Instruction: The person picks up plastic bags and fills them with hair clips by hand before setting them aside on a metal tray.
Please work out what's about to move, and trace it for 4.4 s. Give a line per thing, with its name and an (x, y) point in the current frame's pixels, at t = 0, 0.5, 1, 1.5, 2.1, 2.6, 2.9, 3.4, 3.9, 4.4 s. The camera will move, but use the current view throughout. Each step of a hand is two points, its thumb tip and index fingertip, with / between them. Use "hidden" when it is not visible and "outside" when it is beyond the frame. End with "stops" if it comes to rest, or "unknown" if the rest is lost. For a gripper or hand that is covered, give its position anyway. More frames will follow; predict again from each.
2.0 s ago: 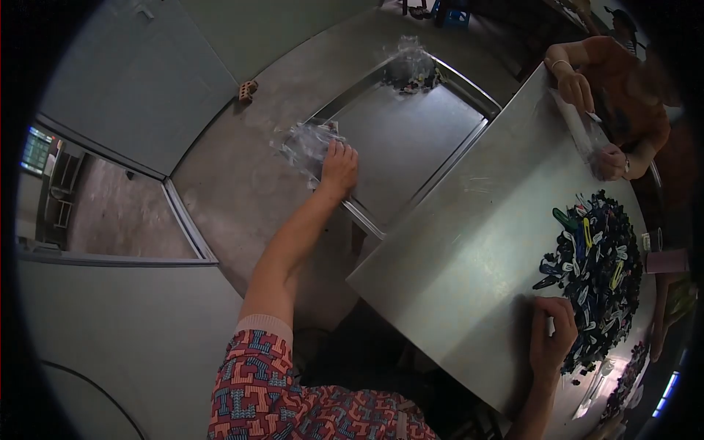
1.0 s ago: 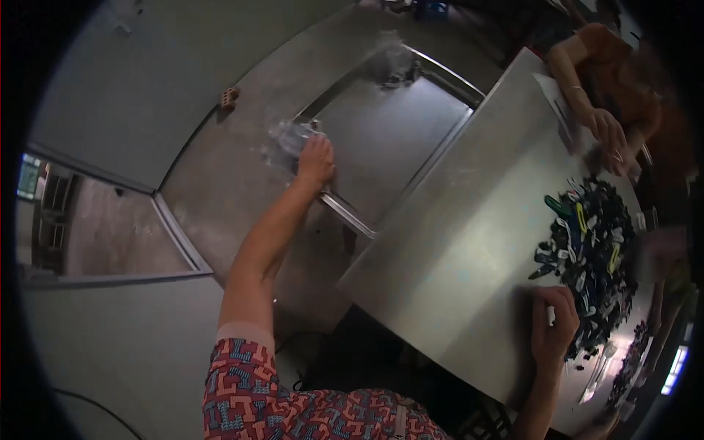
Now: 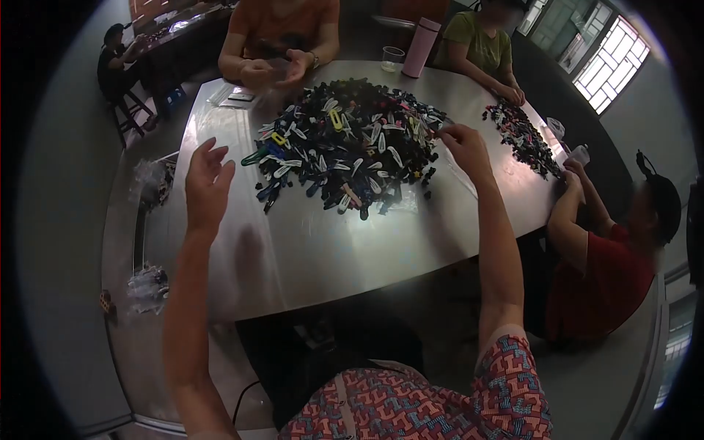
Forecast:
small clear plastic bag: hidden (463, 156) (464, 159) (291, 195) (282, 196) (266, 172) (269, 166) (281, 165) (273, 169) (280, 193)
left hand: (227, 164)/(216, 141) (237, 174)/(230, 148) (246, 176)/(241, 151) (270, 176)/(299, 183) (273, 184)/(280, 178) (264, 176)/(267, 173) (255, 171)/(258, 166) (262, 175)/(268, 168) (253, 176)/(258, 160) (279, 240)/(286, 205)
right hand: (442, 135)/(441, 131) (468, 168)/(472, 164) (472, 161)/(475, 155) (312, 205)/(304, 193) (460, 144)/(463, 141) (405, 135)/(403, 128) (293, 165)/(289, 164) (295, 170)/(289, 166) (295, 175)/(291, 166) (278, 198)/(270, 177)

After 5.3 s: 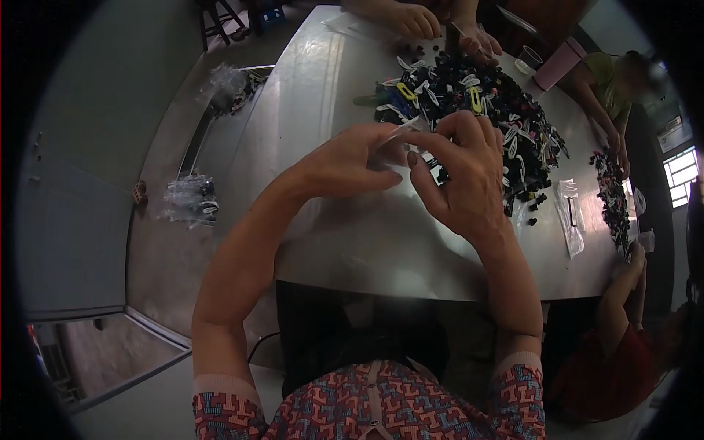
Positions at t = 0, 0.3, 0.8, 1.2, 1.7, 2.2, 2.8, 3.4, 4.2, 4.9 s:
small clear plastic bag: (398, 143) (399, 139) (398, 136) (403, 133) (407, 135) (411, 123) (409, 123) (406, 123) (408, 130) (411, 136)
left hand: (399, 181)/(415, 147) (391, 175)/(412, 133) (392, 166)/(405, 115) (397, 169)/(410, 120) (385, 144)/(400, 120) (383, 127)/(391, 103) (385, 130)/(391, 106) (388, 142)/(396, 106) (392, 170)/(397, 102) (390, 175)/(412, 109)
right hand: (422, 154)/(416, 141) (408, 161)/(405, 149) (408, 158)/(407, 149) (425, 143)/(424, 130) (425, 149)/(425, 139) (422, 146)/(429, 142) (421, 150)/(420, 139) (419, 152)/(413, 132) (417, 157)/(418, 149) (404, 173)/(398, 160)

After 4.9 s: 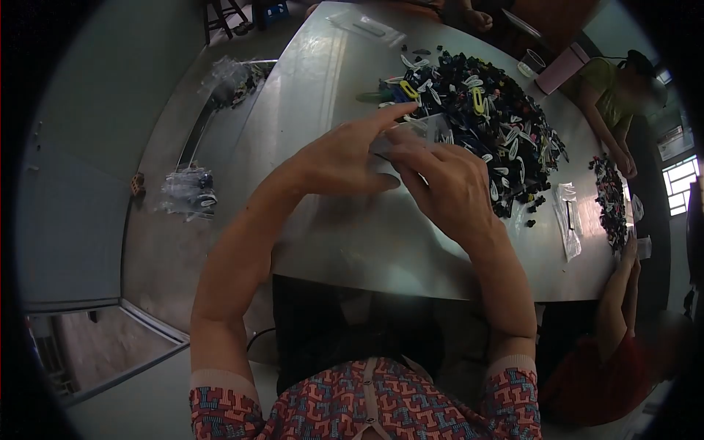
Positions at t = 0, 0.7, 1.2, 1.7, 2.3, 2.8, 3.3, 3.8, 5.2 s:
small clear plastic bag: (414, 133) (409, 136) (414, 137) (408, 137) (402, 127) (388, 119) (384, 112) (387, 118) (388, 119)
black hair clip: hidden hidden hidden hidden hidden hidden (439, 124) (414, 132) (412, 131)
left hand: (391, 171)/(416, 106) (390, 174)/(416, 116) (384, 167)/(414, 108) (387, 164)/(410, 108) (387, 157)/(403, 103) (377, 143)/(388, 92) (368, 142)/(380, 89) (369, 143)/(383, 94) (371, 142)/(383, 96)
right hand: (405, 170)/(400, 157) (398, 179)/(391, 170) (404, 180)/(389, 166) (396, 177)/(384, 159) (406, 167)/(397, 147) (426, 147)/(427, 139) (450, 135)/(447, 125) (431, 151)/(421, 132) (426, 142)/(428, 136)

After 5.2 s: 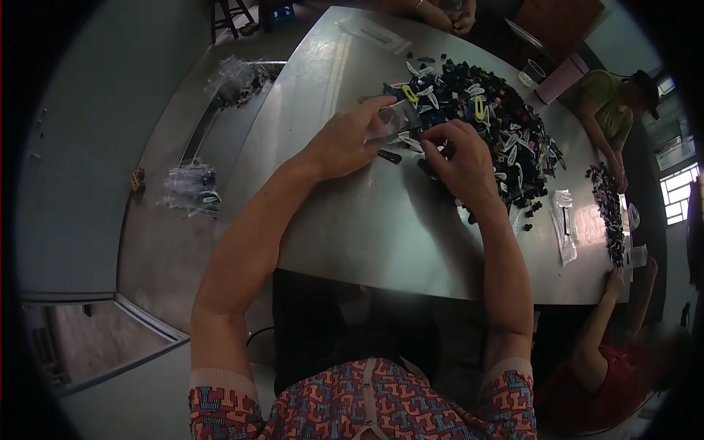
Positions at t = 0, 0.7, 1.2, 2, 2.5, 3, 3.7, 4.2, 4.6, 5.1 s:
small clear plastic bag: (394, 122) (400, 129) (405, 134) (405, 141) (403, 131) (404, 129) (406, 133) (404, 137) (408, 132) (395, 115)
small dark hair clip: hidden hidden hidden hidden hidden (440, 186) (448, 142) (409, 139) hidden hidden
left hand: (377, 144)/(390, 100) (382, 149)/(396, 108) (383, 156)/(404, 107) (387, 157)/(406, 110) (381, 152)/(402, 106) (384, 152)/(404, 106) (383, 153)/(404, 105) (391, 159)/(409, 114) (389, 158)/(409, 110) (385, 141)/(392, 97)
right hand: (430, 146)/(431, 140) (421, 142)/(421, 133) (424, 138)/(426, 132) (410, 151)/(416, 137) (440, 159)/(436, 153) (448, 192)/(448, 180) (452, 153)/(454, 144) (422, 146)/(419, 132) (432, 140)/(428, 126) (433, 161)/(430, 152)

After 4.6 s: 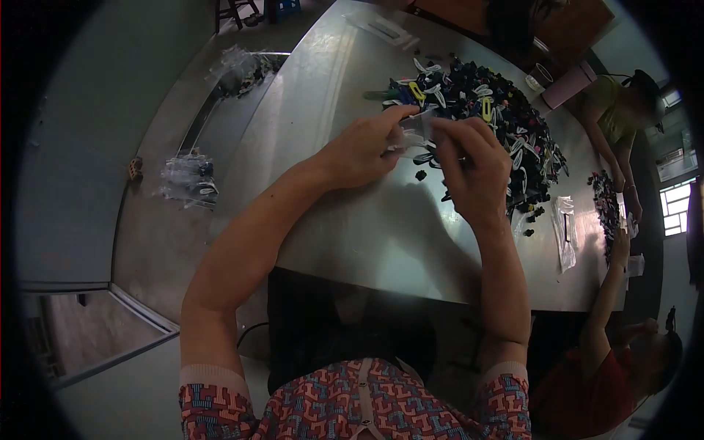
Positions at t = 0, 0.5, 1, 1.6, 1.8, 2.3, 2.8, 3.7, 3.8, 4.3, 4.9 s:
small clear plastic bag: (415, 130) (402, 111) (403, 113) (406, 115) (407, 119) (418, 136) (409, 118) (409, 126) (412, 127) (410, 134) (408, 146)
white snap hair clip: hidden hidden (446, 165) (446, 165) (446, 165) (445, 164) (443, 163) (450, 119) (438, 123) hidden hidden
dark blue hair clip: hidden hidden (453, 152) (451, 132) (438, 131) (421, 133) hidden hidden hidden hidden hidden
left hand: (394, 156)/(417, 107) (391, 139)/(400, 93) (391, 140)/(399, 96) (391, 143)/(402, 101) (393, 146)/(402, 101) (397, 155)/(420, 109) (400, 151)/(410, 107) (398, 157)/(415, 110) (399, 159)/(417, 113) (411, 166)/(422, 124) (411, 135)/(414, 124)
right hand: (440, 140)/(436, 125) (438, 162)/(436, 152) (464, 160)/(462, 150) (463, 146)/(462, 138) (451, 144)/(451, 135) (432, 148)/(436, 138) (449, 170)/(449, 161) (463, 127)/(463, 115) (451, 131)/(452, 120) (427, 149)/(424, 126) (426, 141)/(422, 135)

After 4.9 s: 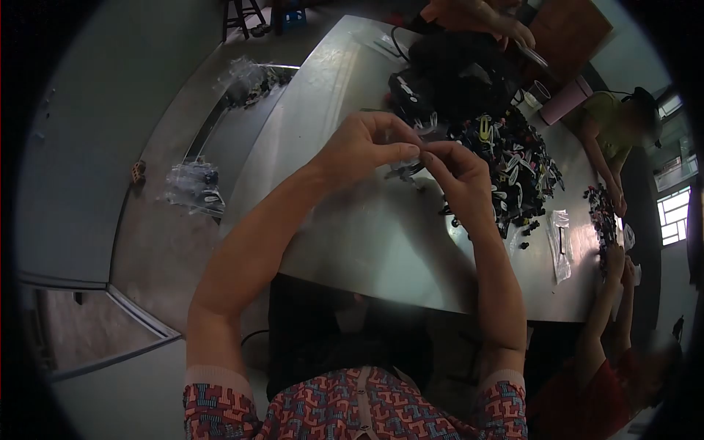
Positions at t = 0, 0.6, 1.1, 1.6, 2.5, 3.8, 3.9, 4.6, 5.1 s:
small clear plastic bag: (409, 163) (231, 99) (200, 176) (197, 179) hidden hidden hidden hidden hidden
black headgear with cables: (456, 77) (456, 77) (456, 77) (456, 77) (456, 77) (446, 56) (449, 32) (406, 55) (418, 53)
left hand: (412, 152)/(416, 143) (219, 85)/(219, 79) (226, 163)/(224, 163) (208, 179)/(195, 170) (239, 120)/(235, 103) (356, 109)/(358, 101) stops
right hand: (427, 158)/(423, 153) (420, 163)/(413, 155) (412, 172)/(404, 164) (410, 174)/(399, 163) (458, 160)/(453, 151) (470, 22)/(476, 19) outside (409, 41)/(437, 36) (497, 105)/(506, 91)

